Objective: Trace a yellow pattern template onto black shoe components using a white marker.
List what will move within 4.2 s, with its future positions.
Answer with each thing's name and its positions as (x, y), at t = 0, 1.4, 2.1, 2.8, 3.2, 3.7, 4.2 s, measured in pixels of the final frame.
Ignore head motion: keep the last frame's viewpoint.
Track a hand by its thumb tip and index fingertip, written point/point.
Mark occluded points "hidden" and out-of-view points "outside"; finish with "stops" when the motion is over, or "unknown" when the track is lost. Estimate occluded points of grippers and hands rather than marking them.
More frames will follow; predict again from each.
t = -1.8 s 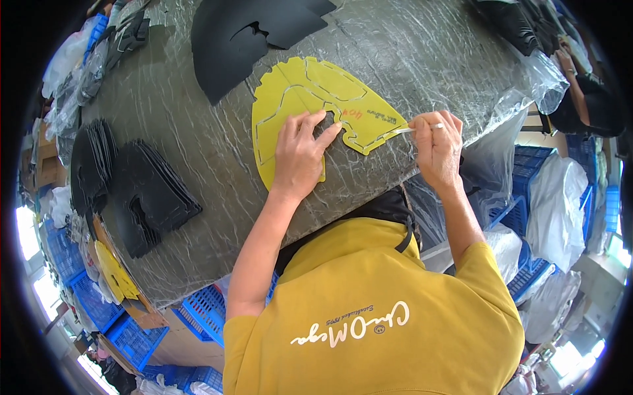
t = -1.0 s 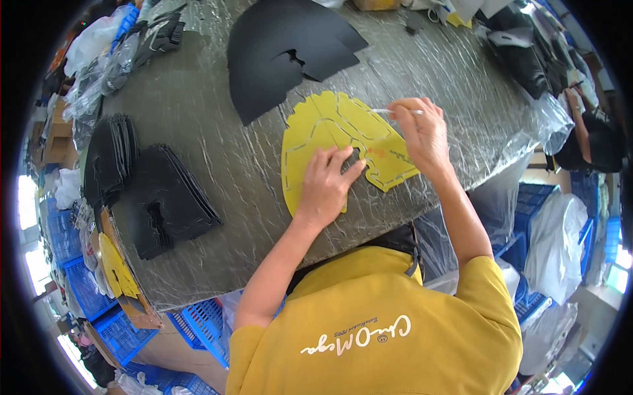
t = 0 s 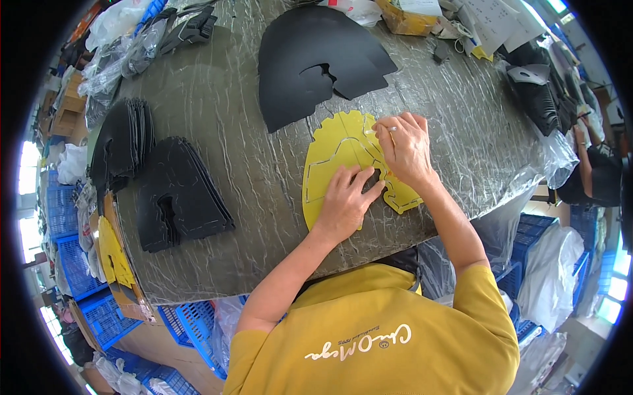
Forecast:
white marker pen: (382, 130) (392, 144) (417, 164) (429, 153) (404, 127) (400, 126) (413, 141)
right hand: (377, 128)/(377, 128) (392, 142)/(392, 143) (416, 160)/(416, 162) (429, 148)/(426, 152) (403, 126)/(401, 126) (400, 124)/(397, 123) (414, 138)/(410, 138)

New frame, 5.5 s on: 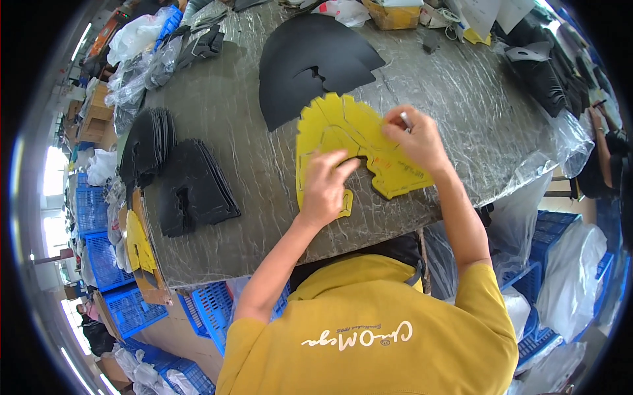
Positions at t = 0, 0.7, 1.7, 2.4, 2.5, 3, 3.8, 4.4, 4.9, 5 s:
yellow pattern template: (351, 140) (430, 33) (410, 72) (400, 72) (372, 97) (345, 144) (345, 145) (344, 145) (344, 139) (345, 138)
white marker pen: (405, 120) hidden hidden hidden (449, 95) hidden hidden hidden hidden hidden
black U-shaped shoe piece: hidden (347, 141) (192, 176) stops
black U-shaped shoe piece: (314, 53) (314, 53) (314, 53) (332, 118) (317, 159) hidden hidden hidden hidden hidden
left hand: (337, 177)/(353, 159) (301, 168)/(290, 156) (170, 169)/(166, 150) (300, 170)/(296, 157) (307, 195)/(303, 179) (322, 228)/(321, 203) (318, 224)/(324, 207) (321, 225)/(326, 205) (319, 218)/(332, 198) (319, 218)/(332, 197)
right hand: (388, 123)/(387, 115) (467, 76)/(458, 68) (466, 94)/(456, 81) (446, 86)/(438, 78) (423, 92)/(415, 87) (380, 131)/(380, 116) (383, 132)/(379, 115) (369, 153)/(360, 119) (371, 144)/(362, 112) (373, 144)/(362, 113)

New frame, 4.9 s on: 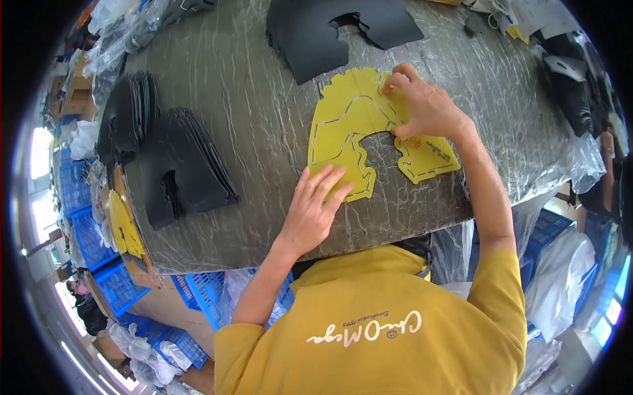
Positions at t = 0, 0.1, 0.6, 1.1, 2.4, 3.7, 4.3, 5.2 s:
white marker pen: hidden hidden hidden (392, 104) (373, 128) (376, 143) (386, 151) (390, 176)
right hand: (397, 126)/(390, 88) (399, 126)/(391, 89) (398, 124)/(390, 87) (369, 115)/(375, 118) (365, 124)/(367, 127) (371, 140)/(374, 142) (379, 148)/(382, 149) (382, 172)/(385, 174)

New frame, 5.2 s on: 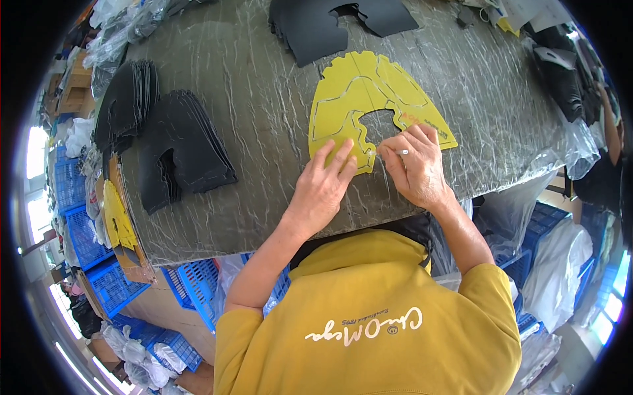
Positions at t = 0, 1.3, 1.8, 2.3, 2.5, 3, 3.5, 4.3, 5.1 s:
white marker pen: (390, 151) (392, 161) (391, 167) (398, 151) (387, 168) (351, 174) (373, 168) (429, 123) (425, 99)
left hand: (334, 177)/(350, 157) (332, 178)/(349, 156) (333, 178)/(349, 157) (327, 172)/(352, 155) (322, 165)/(348, 153) (328, 166)/(351, 156) (322, 167)/(353, 154) (325, 169)/(355, 153) (362, 135)/(391, 119)
right hand: (382, 148)/(385, 150) (385, 157)/(389, 158) (387, 165)/(390, 166) (393, 148)/(389, 148) (380, 163)/(377, 164) (345, 174)/(346, 171) (367, 166)/(369, 165) (416, 134)/(416, 119) (409, 155)/(419, 111)

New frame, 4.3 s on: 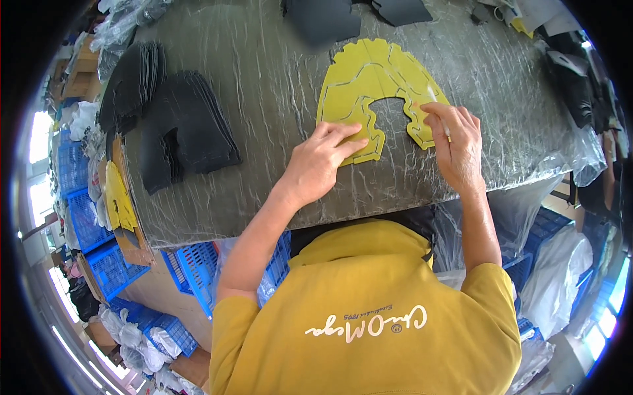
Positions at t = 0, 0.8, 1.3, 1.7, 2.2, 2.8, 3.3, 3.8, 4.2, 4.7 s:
white marker pen: (439, 114) (436, 91) (442, 92) (444, 106) (351, 107) (351, 90) (356, 84) (380, 78) (380, 77) (389, 69)
left hand: (331, 156)/(363, 140) (370, 123)/(400, 108) (376, 125)/(403, 113) (381, 138)/(404, 126) (387, 141)/(402, 123) (395, 139)/(409, 122) (394, 140)/(408, 130) (385, 141)/(406, 129) stops
right hand: (425, 125)/(426, 109) (416, 146)/(429, 102) (420, 147)/(433, 103) (423, 158)/(438, 116) (349, 101)/(345, 100) (345, 87)/(347, 90) (352, 78)/(354, 83) (378, 73)/(377, 77) (377, 72)/(378, 75) (387, 64)/(387, 68)

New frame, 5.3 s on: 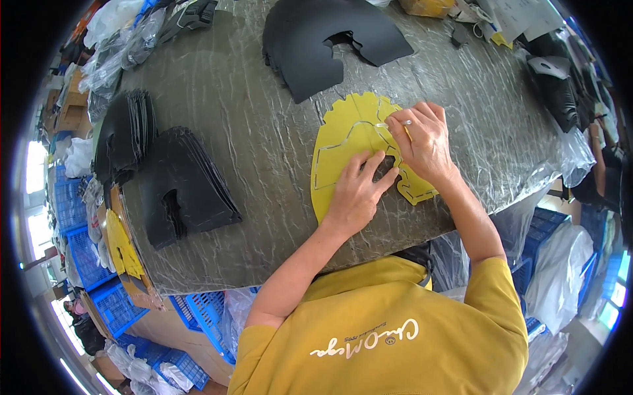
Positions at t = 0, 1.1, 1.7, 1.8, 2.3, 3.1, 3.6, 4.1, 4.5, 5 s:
white marker pen: (394, 123) (407, 143) (423, 158) (423, 157) (417, 171) (427, 184) (428, 190) (425, 194) (429, 197) (441, 198)
right hand: (389, 120)/(394, 122) (404, 139)/(407, 140) (421, 152)/(423, 155) (421, 152)/(423, 155) (414, 165)/(416, 167) (425, 180)/(427, 181) (424, 185)/(427, 186) (420, 188)/(425, 191) (425, 192)/(428, 194) (438, 192)/(439, 195)

